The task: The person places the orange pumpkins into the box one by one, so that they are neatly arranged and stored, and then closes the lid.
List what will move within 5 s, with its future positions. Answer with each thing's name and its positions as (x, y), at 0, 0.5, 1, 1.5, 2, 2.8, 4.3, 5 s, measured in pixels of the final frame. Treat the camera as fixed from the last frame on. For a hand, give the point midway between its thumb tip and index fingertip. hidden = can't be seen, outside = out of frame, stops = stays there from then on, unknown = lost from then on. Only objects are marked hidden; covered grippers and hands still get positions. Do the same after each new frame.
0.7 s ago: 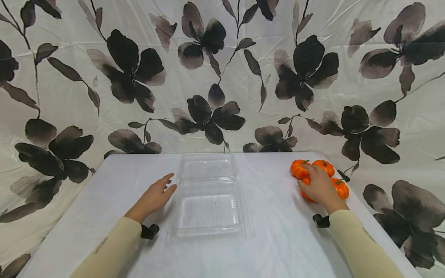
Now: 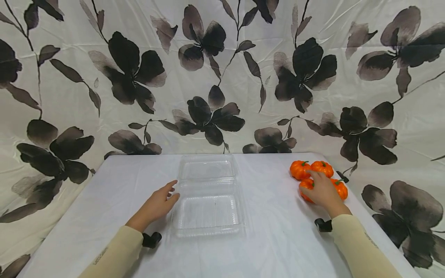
small orange pumpkin: (309, 191) (309, 191) (309, 191) (307, 190) (299, 185) (284, 183) (257, 184) (236, 191)
right hand: (296, 179) (298, 181) (300, 182) (295, 185) (287, 182) (273, 180) (245, 181) (224, 189)

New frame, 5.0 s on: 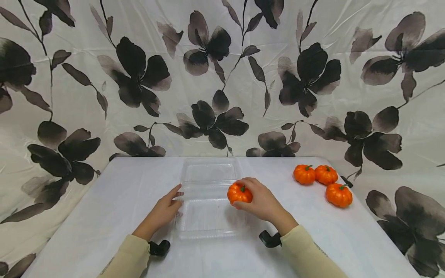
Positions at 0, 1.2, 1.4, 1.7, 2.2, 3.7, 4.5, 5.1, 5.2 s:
small orange pumpkin: (240, 195) (213, 205) (208, 209) (202, 213) (195, 216) (193, 219) (193, 215) stops
right hand: (228, 192) (201, 204) (196, 208) (191, 212) (184, 215) (184, 213) (201, 200) (216, 192) (218, 191)

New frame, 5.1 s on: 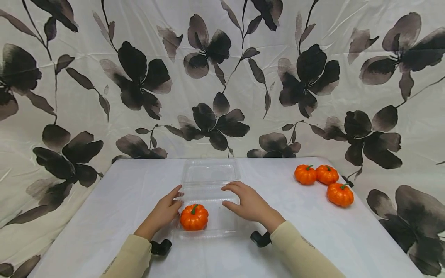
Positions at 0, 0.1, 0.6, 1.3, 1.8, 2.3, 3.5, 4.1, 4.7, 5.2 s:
right hand: (216, 195) (219, 194) (231, 192) (248, 189) (262, 187) (274, 186) (304, 179) (316, 179) (327, 181) (332, 182)

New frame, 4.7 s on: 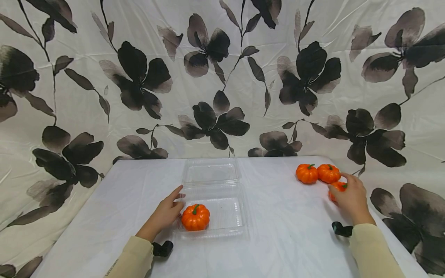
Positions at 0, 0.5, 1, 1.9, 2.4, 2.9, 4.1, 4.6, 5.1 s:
small orange pumpkin: (340, 192) (340, 192) (340, 192) (341, 194) (338, 194) hidden (305, 189) (294, 191) (286, 193)
right hand: (328, 179) (333, 180) (337, 184) (336, 187) (334, 186) unknown

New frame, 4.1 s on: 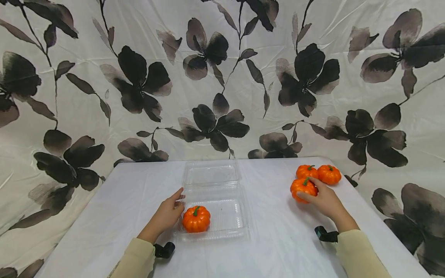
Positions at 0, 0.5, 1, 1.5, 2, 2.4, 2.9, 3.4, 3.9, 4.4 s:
small orange pumpkin: (304, 190) (293, 192) (284, 194) (274, 193) (265, 192) (255, 194) (243, 198) (233, 202) (227, 206) (226, 209)
right hand: (296, 184) (283, 185) (274, 187) (265, 188) (254, 187) (245, 190) (232, 194) (223, 199) (218, 203) (218, 205)

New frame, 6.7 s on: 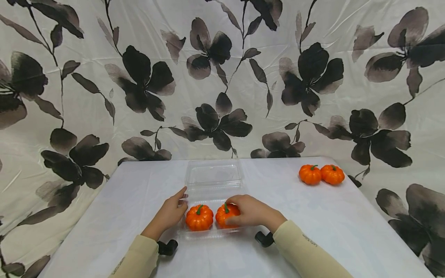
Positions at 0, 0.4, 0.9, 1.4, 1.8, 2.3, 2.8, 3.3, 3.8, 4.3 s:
right hand: (220, 212) (220, 209) (229, 199) (243, 189) (255, 184) (269, 180) (284, 172) (298, 169) (304, 170) (307, 170)

